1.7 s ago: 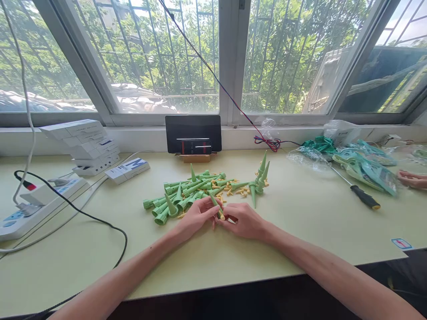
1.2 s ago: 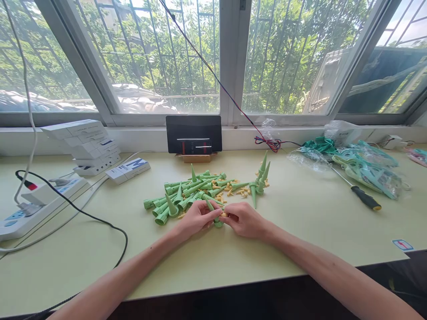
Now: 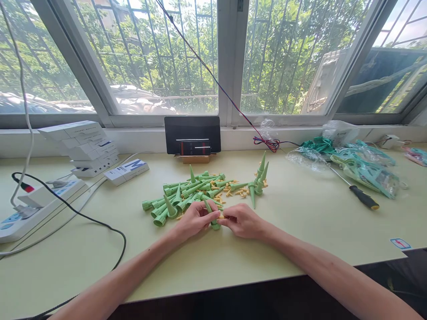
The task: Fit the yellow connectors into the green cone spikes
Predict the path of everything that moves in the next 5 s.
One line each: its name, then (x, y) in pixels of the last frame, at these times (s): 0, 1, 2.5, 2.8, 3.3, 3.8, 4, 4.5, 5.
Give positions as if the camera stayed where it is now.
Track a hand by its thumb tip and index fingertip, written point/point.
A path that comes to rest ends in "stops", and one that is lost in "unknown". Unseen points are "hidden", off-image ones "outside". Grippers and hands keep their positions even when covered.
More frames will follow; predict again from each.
green cone spike: (212, 217) (213, 216) (222, 211) (224, 210) (227, 205) (237, 188) (238, 185) (238, 168) hidden
small yellow connector: (221, 216) (222, 216) (227, 210) hidden hidden hidden hidden hidden hidden
left hand: (221, 213)/(216, 221) (223, 214)/(218, 220) (220, 209)/(221, 205) (217, 203)/(217, 202) (217, 202)/(217, 202) (220, 203)/(219, 205) (221, 204)/(220, 206) (221, 204)/(220, 208) (223, 205)/(221, 210)
right hand: (220, 221)/(234, 225) (222, 221)/(236, 224) (222, 215)/(231, 218) (224, 213)/(233, 216) (228, 206)/(238, 212) (238, 191)/(244, 198) (240, 190)/(245, 196) (242, 172)/(240, 173) unknown

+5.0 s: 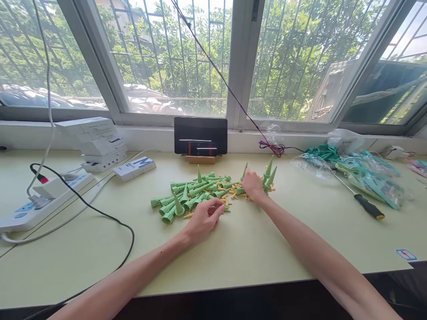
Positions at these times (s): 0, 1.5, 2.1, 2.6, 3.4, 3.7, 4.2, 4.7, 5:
green cone spike: hidden hidden hidden (217, 200) (218, 193) (211, 191) (207, 188) (211, 189) (214, 187)
small yellow connector: hidden hidden hidden (213, 214) (204, 229) (204, 229) (204, 227) hidden hidden
left hand: (227, 206)/(225, 211) (224, 207)/(223, 213) (224, 205)/(222, 212) (217, 195)/(217, 211) (218, 195)/(220, 201) (214, 192)/(215, 197) (205, 189)/(211, 193) (207, 187)/(213, 198) (216, 193)/(216, 199)

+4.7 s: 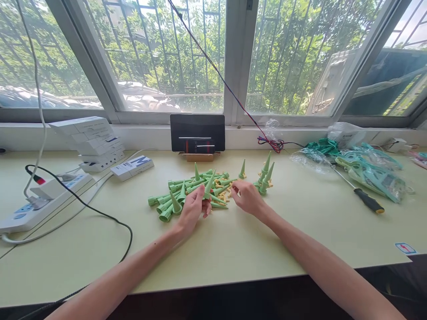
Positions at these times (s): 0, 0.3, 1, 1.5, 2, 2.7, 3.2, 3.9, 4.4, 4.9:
green cone spike: (209, 187) (212, 185) (212, 188) (213, 193) (215, 195) (218, 193) (217, 194) (215, 190) (212, 187) (206, 183)
small yellow connector: hidden hidden hidden hidden (229, 189) (223, 201) (223, 201) (225, 195) stops
left hand: (205, 185)/(212, 195) (214, 190)/(215, 197) (215, 191)/(216, 198) (215, 193)/(215, 200) (217, 194)/(216, 202) (220, 198)/(226, 201) (224, 206)/(225, 207) (217, 195)/(218, 194) (217, 193)/(215, 193) (214, 191)/(210, 187)
right hand: (233, 189)/(234, 195) (239, 191)/(238, 195) (232, 195)/(230, 197) (229, 196)/(231, 198) (232, 191)/(232, 195) (225, 198)/(227, 203) (225, 196)/(226, 200) (227, 192)/(224, 194) stops

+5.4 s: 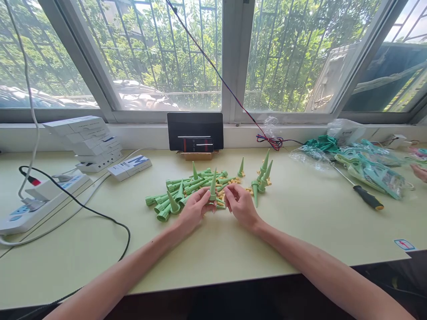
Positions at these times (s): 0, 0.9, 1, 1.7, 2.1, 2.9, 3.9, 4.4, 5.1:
left hand: (213, 191)/(218, 191) (213, 193)/(216, 197) (214, 193)/(217, 198) (217, 197)/(220, 193) (216, 197)/(219, 194) (216, 197)/(219, 192) (218, 201)/(220, 193) (214, 194)/(219, 193) (219, 201)/(221, 197)
right hand: (225, 189)/(225, 196) (223, 191)/(224, 197) (223, 191)/(224, 197) (224, 190)/(224, 194) (224, 190)/(224, 195) (222, 192)/(223, 194) (222, 193)/(225, 199) (220, 194)/(220, 186) (220, 195)/(219, 200)

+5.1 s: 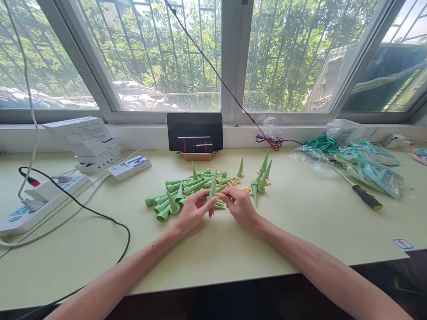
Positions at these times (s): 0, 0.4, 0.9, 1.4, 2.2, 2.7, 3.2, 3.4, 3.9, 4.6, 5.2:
right hand: (220, 195)/(219, 200) (221, 194)/(223, 204) (221, 193)/(225, 207) (219, 195)/(223, 205) (220, 196)/(229, 207) (222, 192)/(225, 209) (222, 190)/(227, 211) (222, 190)/(228, 211) (223, 190)/(225, 211) (220, 194)/(225, 203) (221, 197)/(225, 207)

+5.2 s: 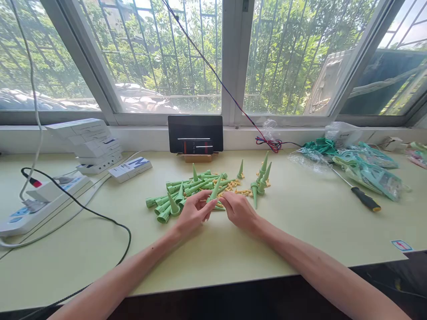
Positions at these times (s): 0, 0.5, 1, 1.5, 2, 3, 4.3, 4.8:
left hand: (218, 202)/(219, 196) (219, 202)/(218, 196) (216, 196)/(218, 197) (217, 200)/(218, 195) (219, 203)/(217, 196) (218, 203)/(220, 193) (219, 203)/(217, 204) (220, 208)/(216, 204)

